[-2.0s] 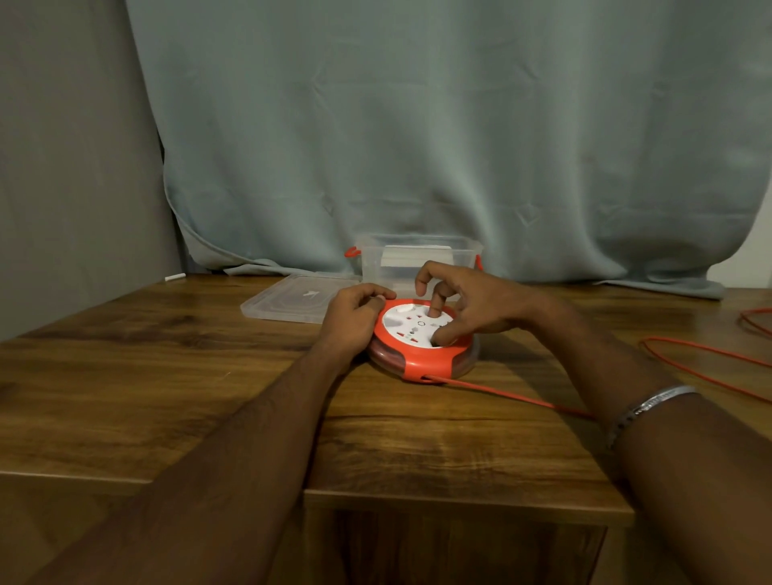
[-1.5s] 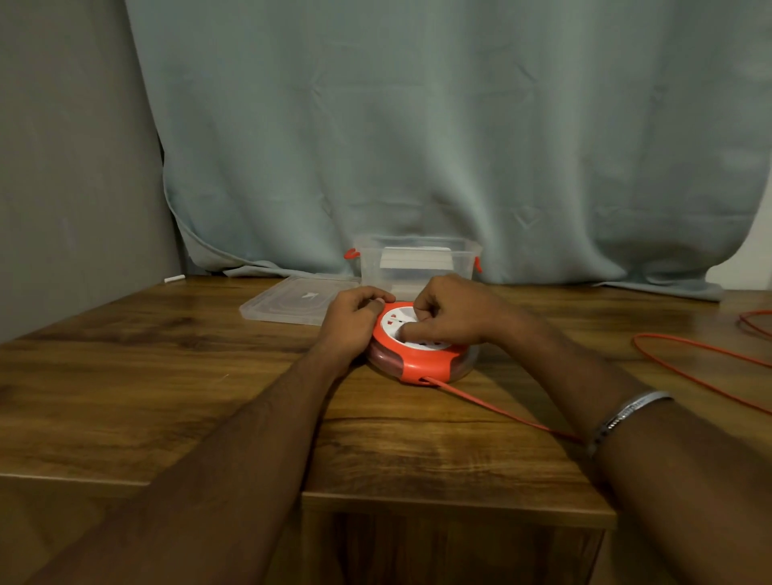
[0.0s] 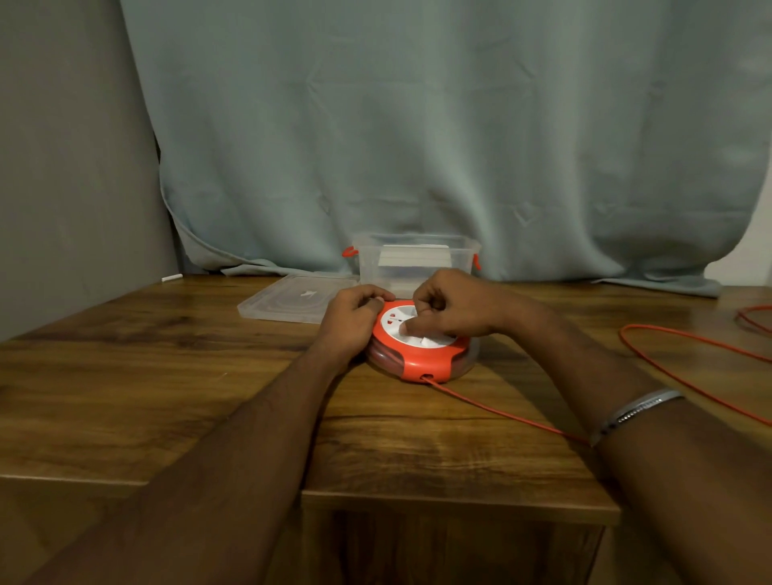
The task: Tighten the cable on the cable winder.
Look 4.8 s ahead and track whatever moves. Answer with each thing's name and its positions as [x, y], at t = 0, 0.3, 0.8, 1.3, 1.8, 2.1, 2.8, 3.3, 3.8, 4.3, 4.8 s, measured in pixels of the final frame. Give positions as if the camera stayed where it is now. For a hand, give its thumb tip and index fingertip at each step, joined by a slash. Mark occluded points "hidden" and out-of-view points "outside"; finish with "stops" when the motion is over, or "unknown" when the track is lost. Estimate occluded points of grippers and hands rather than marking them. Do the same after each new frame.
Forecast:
right hand: [411, 329]/[438, 323] [452, 332]/[413, 303] [443, 341]/[418, 289] [410, 337]/[445, 330] [452, 334]/[419, 311] [444, 341]/[422, 290] [407, 331]/[442, 332] [452, 333]/[414, 288] [428, 342]/[437, 317] [396, 325]/[445, 325] [447, 335]/[411, 299]

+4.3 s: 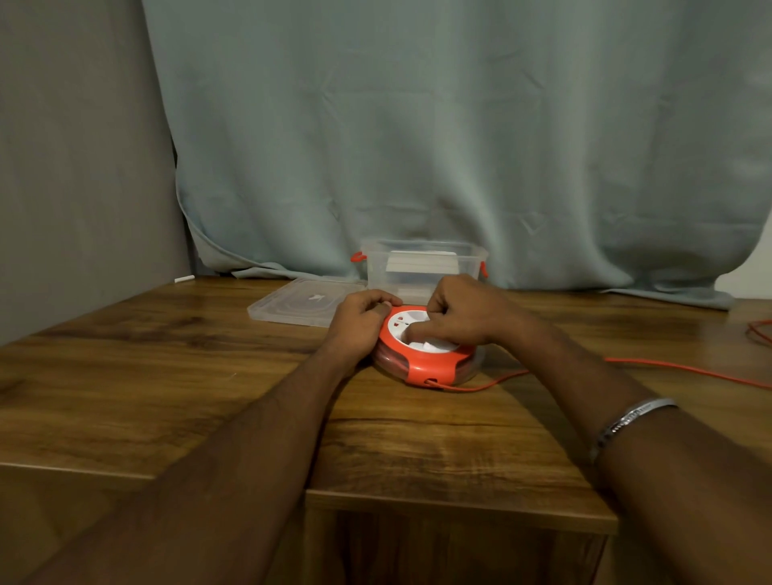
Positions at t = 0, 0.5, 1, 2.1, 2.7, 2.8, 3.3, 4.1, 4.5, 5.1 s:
right hand: [403, 331]/[451, 331] [453, 342]/[418, 305] [424, 345]/[439, 320] [441, 347]/[427, 296] [410, 336]/[450, 334] [405, 330]/[446, 336] [455, 343]/[429, 308] [403, 333]/[451, 330] [447, 338]/[422, 307] [417, 341]/[446, 330]

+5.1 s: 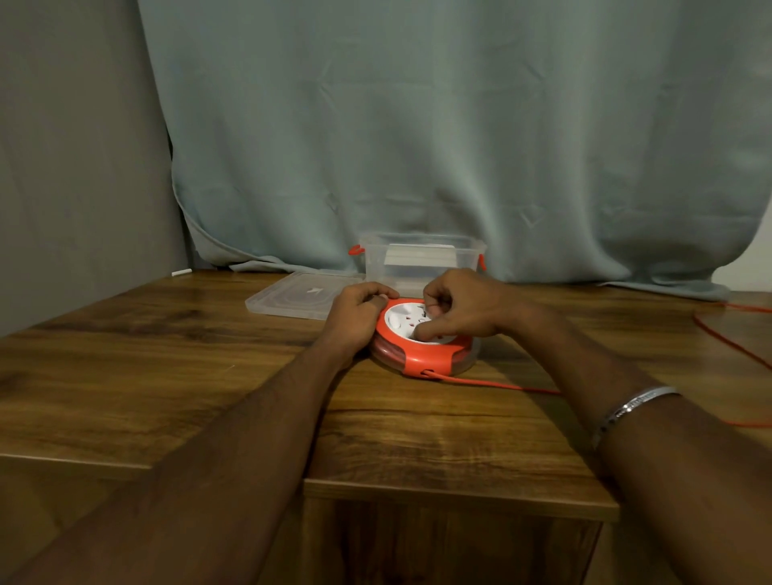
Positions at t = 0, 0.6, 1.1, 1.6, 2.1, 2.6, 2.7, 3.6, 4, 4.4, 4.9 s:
right hand: [414, 333]/[443, 322] [442, 326]/[427, 309] [450, 337]/[436, 305] [416, 334]/[450, 325] [398, 316]/[428, 324] [447, 334]/[424, 302] [445, 334]/[423, 299] [404, 320]/[430, 327] [446, 333]/[420, 302] [437, 336]/[438, 312] [415, 330]/[449, 327]

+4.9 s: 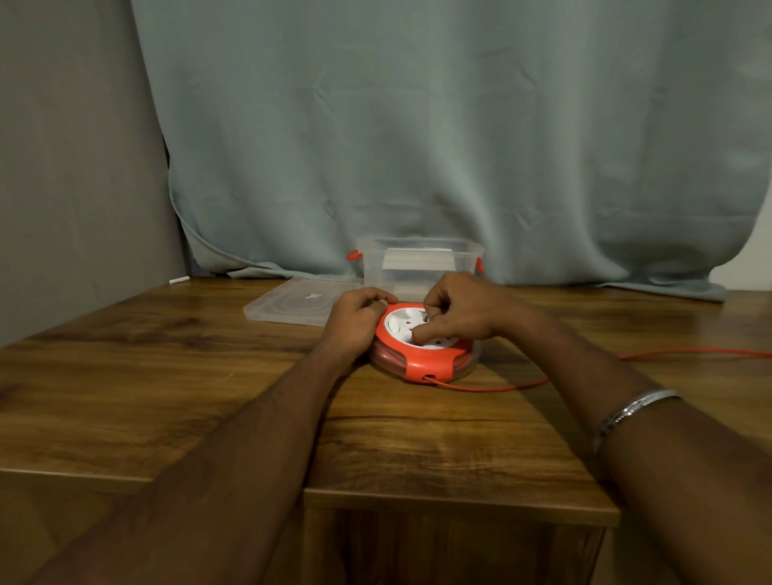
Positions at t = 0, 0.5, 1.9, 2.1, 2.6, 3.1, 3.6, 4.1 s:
right hand: [414, 335]/[448, 331] [410, 323]/[451, 322] [430, 343]/[435, 314] [415, 338]/[443, 330] [429, 326]/[415, 300] [451, 339]/[416, 278] [414, 338]/[448, 333] [426, 326]/[427, 322]

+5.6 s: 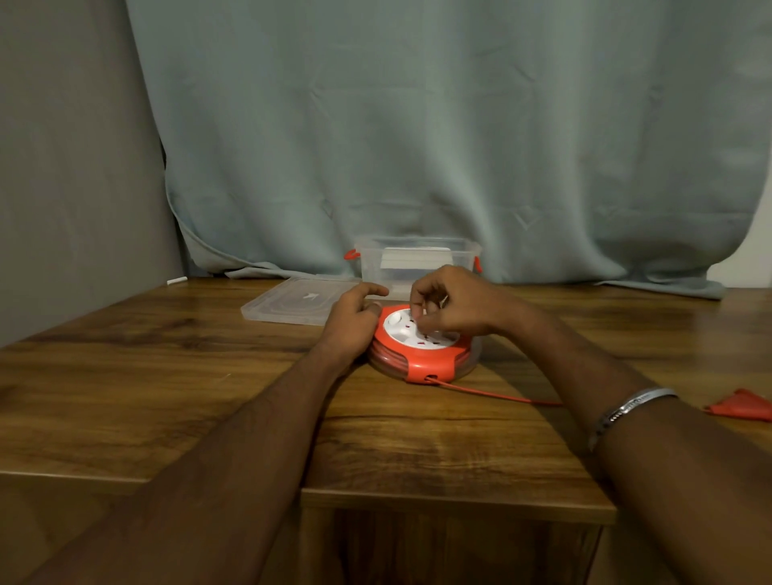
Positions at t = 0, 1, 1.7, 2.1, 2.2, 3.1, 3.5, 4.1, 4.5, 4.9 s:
right hand: [420, 327]/[417, 322] [426, 342]/[424, 309] [406, 331]/[443, 328] [456, 333]/[417, 300] [455, 333]/[417, 292] [429, 345]/[429, 311] [414, 340]/[449, 330] [459, 336]/[416, 303] [450, 352]/[403, 294] [419, 349]/[420, 311]

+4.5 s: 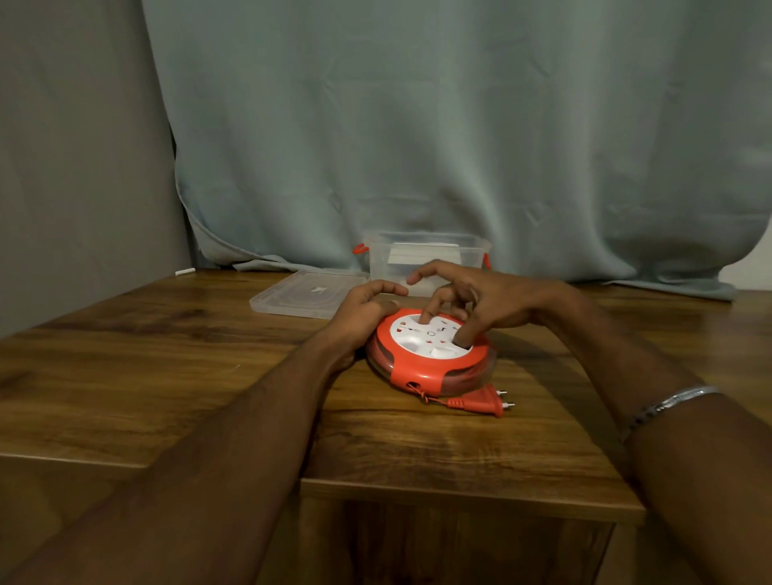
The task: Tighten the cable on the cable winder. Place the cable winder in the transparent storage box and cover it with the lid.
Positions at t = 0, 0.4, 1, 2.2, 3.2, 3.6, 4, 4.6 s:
orange and white cable winder: [431, 350] [423, 344] [417, 340] [468, 391] [468, 391] [462, 392] [461, 379] [456, 152]
transparent storage box: [423, 262] [423, 262] [423, 262] [424, 261] [469, 291] [458, 294] stops
left hand: [395, 305]/[406, 295] [386, 301]/[396, 294] [374, 306]/[390, 300] [379, 254]/[362, 238] [393, 319]/[372, 268] [397, 329]/[374, 264] [373, 302]/[371, 266] [393, 299]/[369, 278]
right hand: [460, 348]/[413, 289] [429, 344]/[431, 307] [386, 309]/[420, 299] [476, 250]/[508, 241] [536, 275]/[538, 280] [461, 374]/[511, 362] [467, 372]/[487, 349] [459, 153]/[442, 87]

